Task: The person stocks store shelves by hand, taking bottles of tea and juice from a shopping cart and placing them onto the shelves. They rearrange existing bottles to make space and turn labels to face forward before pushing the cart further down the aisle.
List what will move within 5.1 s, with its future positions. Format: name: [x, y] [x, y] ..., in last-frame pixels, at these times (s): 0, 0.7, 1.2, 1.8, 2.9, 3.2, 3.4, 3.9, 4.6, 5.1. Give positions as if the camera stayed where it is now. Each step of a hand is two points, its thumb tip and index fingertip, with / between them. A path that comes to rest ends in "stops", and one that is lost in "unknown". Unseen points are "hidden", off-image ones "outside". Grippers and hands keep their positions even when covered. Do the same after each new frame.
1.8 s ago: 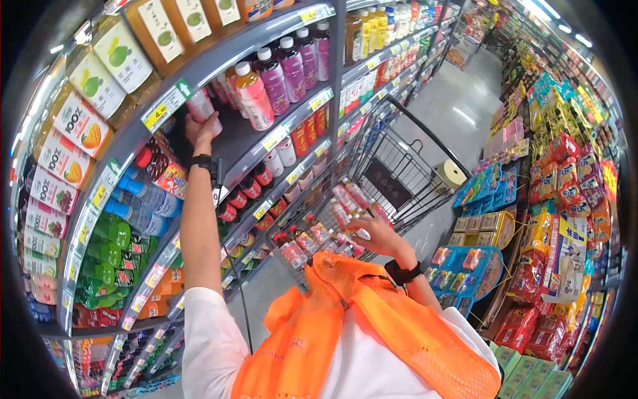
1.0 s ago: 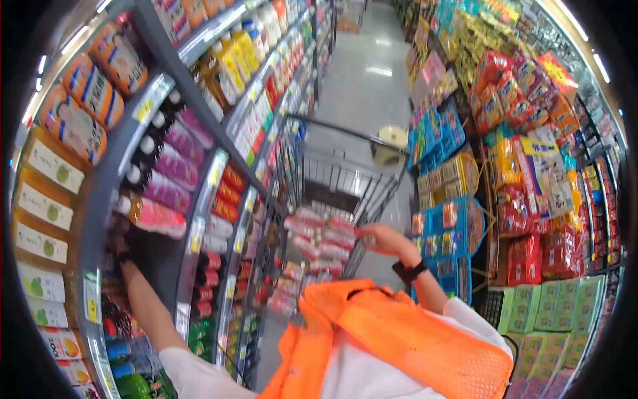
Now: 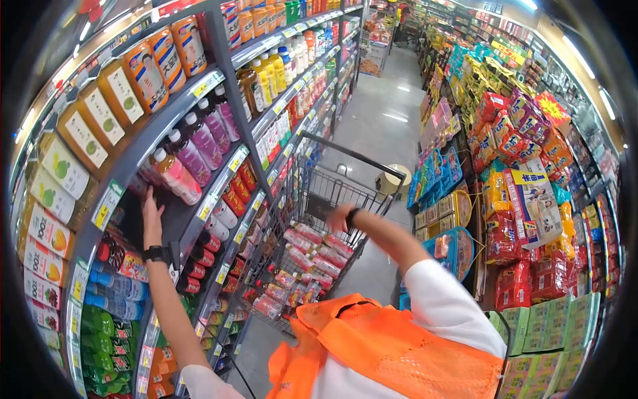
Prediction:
pink-label juice bottle with white cap: [299, 258] [299, 258] [299, 258] [299, 258] [304, 252] [309, 253] [321, 247] [309, 278] [269, 331] [221, 291]
pink-label juice bottle with white cap: [326, 267] [326, 267] [326, 267] [326, 267] [326, 267] [337, 259] [347, 253] [345, 257] [311, 199] [310, 236]
left hand: [148, 190]/[148, 185] [116, 212]/[117, 214] [298, 260]/[288, 255] [307, 254]/[307, 258] [306, 251]/[309, 253] [315, 254]/[311, 254] [326, 257]/[319, 254] [320, 287]/[311, 282] [278, 330]/[275, 324] [228, 291]/[213, 286]
right hand: [332, 224]/[332, 223] [327, 251]/[330, 239] [322, 248]/[328, 234] [321, 242]/[314, 238] [323, 247]/[320, 240] [327, 246]/[329, 242] [329, 248]/[332, 244] [337, 260]/[334, 252] [338, 181]/[340, 157] [299, 233]/[298, 218]

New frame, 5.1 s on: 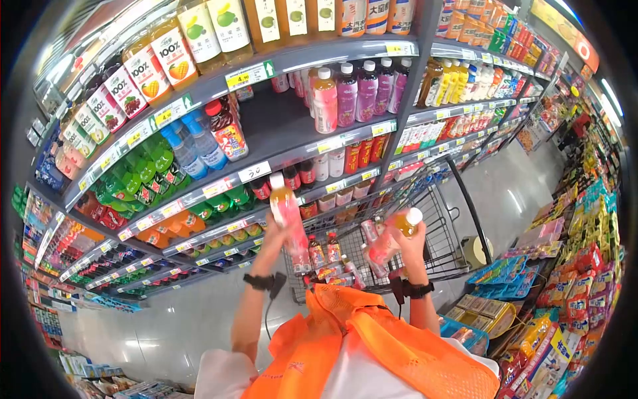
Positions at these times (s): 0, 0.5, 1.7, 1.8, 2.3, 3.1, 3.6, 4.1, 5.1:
pink-label juice bottle with white cap: [288, 216] [279, 99] [299, 79] [299, 79] hidden hidden hidden hidden hidden
pink-label juice bottle with white cap: [394, 236] [442, 242] [355, 196] [320, 169] [292, 98] [286, 86] hidden hidden hidden
pink-label juice bottle with white cap: [374, 259] [374, 259] [374, 259] [374, 259] [374, 259] [374, 259] [374, 259] [373, 257] [385, 253]
left hand: [293, 221]/[283, 206] [284, 96]/[271, 89] [367, 221]/[356, 195] [346, 192]/[335, 174] [301, 114]/[289, 99] [285, 103]/[278, 104] [281, 109]/[281, 106] [357, 267]/[358, 261] [356, 262]/[349, 264]
right hand: [392, 227]/[400, 215] [443, 232]/[451, 228] [357, 213]/[366, 180] [362, 211]/[371, 175] [409, 231]/[409, 221] [397, 263]/[396, 254] [386, 250]/[385, 248] [372, 264]/[378, 259] [384, 262]/[388, 261]

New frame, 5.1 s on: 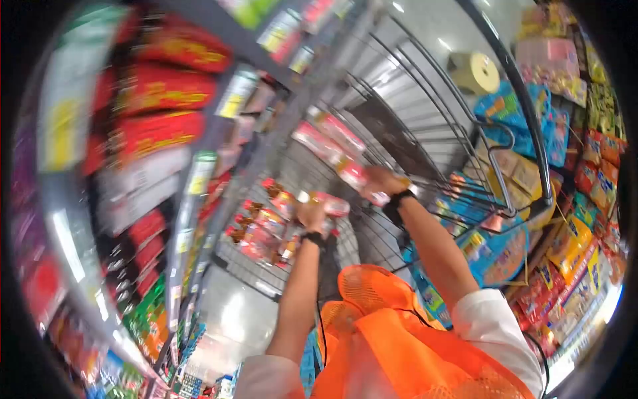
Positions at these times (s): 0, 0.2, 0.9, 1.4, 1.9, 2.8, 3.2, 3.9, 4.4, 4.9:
pink-label juice bottle with white cap: [359, 180] [354, 192] outside hidden hidden hidden hidden hidden hidden hidden
pink-label juice bottle with white cap: [326, 204] [293, 224] [260, 319] [244, 347] outside hidden hidden hidden [40, 298] [37, 292]
left hand: [324, 199]/[316, 203] [300, 227]/[290, 225] [262, 320]/[254, 311] [254, 343]/[241, 334] unknown

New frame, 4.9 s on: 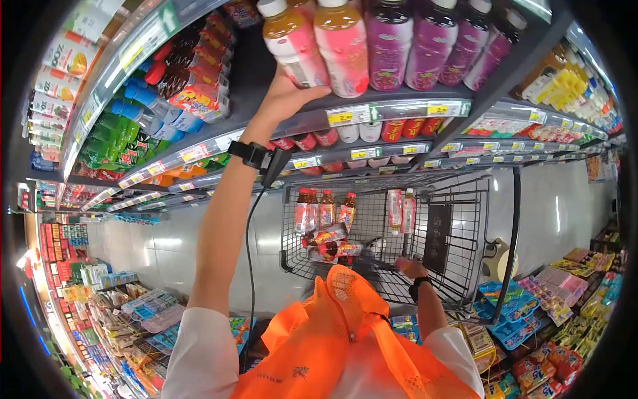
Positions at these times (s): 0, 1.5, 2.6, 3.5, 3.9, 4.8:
pink-label juice bottle with white cap: [407, 266] [288, 93] [265, 6] hidden hidden hidden
iced tea bottle with red cap: [327, 234] [327, 234] [327, 234] [327, 234] [324, 238] [261, 142]
left hand: [327, 92]/[308, 51] [266, 116]/[242, 81] [278, 30]/[250, 27] unknown
right hand: [401, 267]/[412, 260] [262, 62]/[281, 49] [298, 153]/[278, 106] unknown

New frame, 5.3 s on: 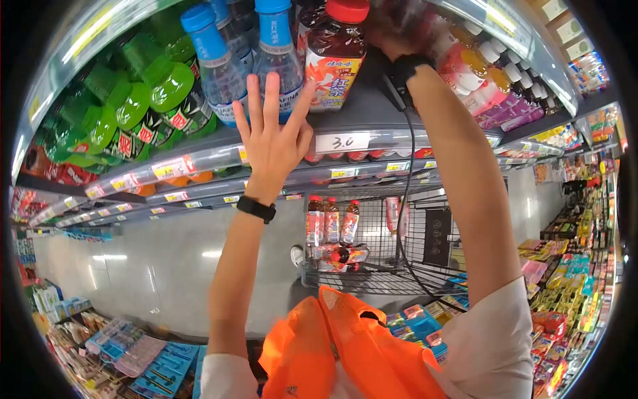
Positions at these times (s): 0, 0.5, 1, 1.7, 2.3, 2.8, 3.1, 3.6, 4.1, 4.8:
iced tea bottle with red cap: [384, 25] [343, 3] hidden hidden [409, 15] hidden hidden hidden hidden hidden
iced tea bottle with red cap: [351, 255] [351, 255] [351, 255] [380, 248] [471, 143] [365, 23] [378, 24] [423, 31] hidden hidden
iced tea bottle with red cap: [315, 222] [315, 222] [315, 222] [329, 216] [346, 245] [283, 288] [313, 282] [458, 135] [356, 21] hidden
left hand: [298, 119]/[313, 86] [300, 117]/[311, 83] [333, 239]/[346, 222] [324, 228]/[318, 206] [342, 260]/[337, 239] [297, 301]/[285, 280] [325, 295]/[313, 262] [350, 182]/[327, 148] [269, 264]/[266, 260] [334, 262]/[333, 248]
right hand: [340, 15]/[346, 10] [346, 26]/[345, 15] [364, 253]/[362, 240] [373, 257]/[380, 242] [437, 145]/[464, 108] [344, 5]/outside [377, 41]/[388, 17] [412, 160]/[422, 113] [334, 39]/[351, 16] [364, 244]/[363, 231]

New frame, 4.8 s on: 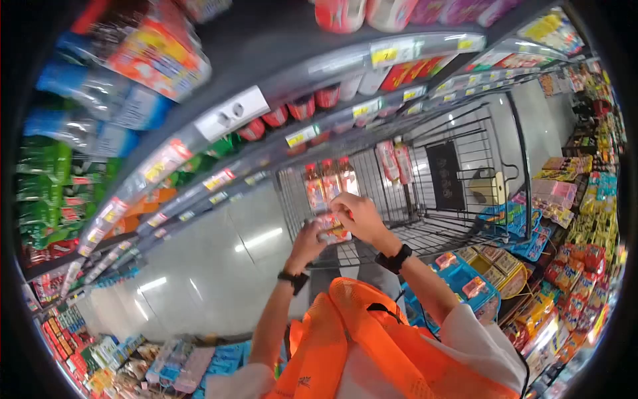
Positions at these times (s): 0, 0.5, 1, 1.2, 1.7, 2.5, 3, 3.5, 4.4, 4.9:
iced tea bottle with red cap: [348, 178] [347, 173] [351, 185] [349, 184] [333, 201] outside outside hidden hidden hidden
iced tea bottle with red cap: [315, 189] [315, 189] [330, 192] [340, 217] [263, 266] [252, 208] [234, 16] outside hidden hidden
left hand: [325, 238]/[320, 223] [333, 203]/[314, 195] [337, 207]/[321, 201] [341, 230]/[327, 222] [278, 280]/[258, 273] [256, 236]/[225, 207] [214, 52]/[160, 4] [251, 108]/[229, 49] [344, 237]/[344, 218] [375, 222]/[372, 214]
right hand: [340, 216]/[335, 201] [336, 192]/[354, 179] [348, 200]/[357, 197] [344, 204]/[352, 197] [349, 225]/[347, 167] outside [218, 56]/outside [209, 19]/outside [381, 176]/[398, 155] [383, 182]/[394, 165]

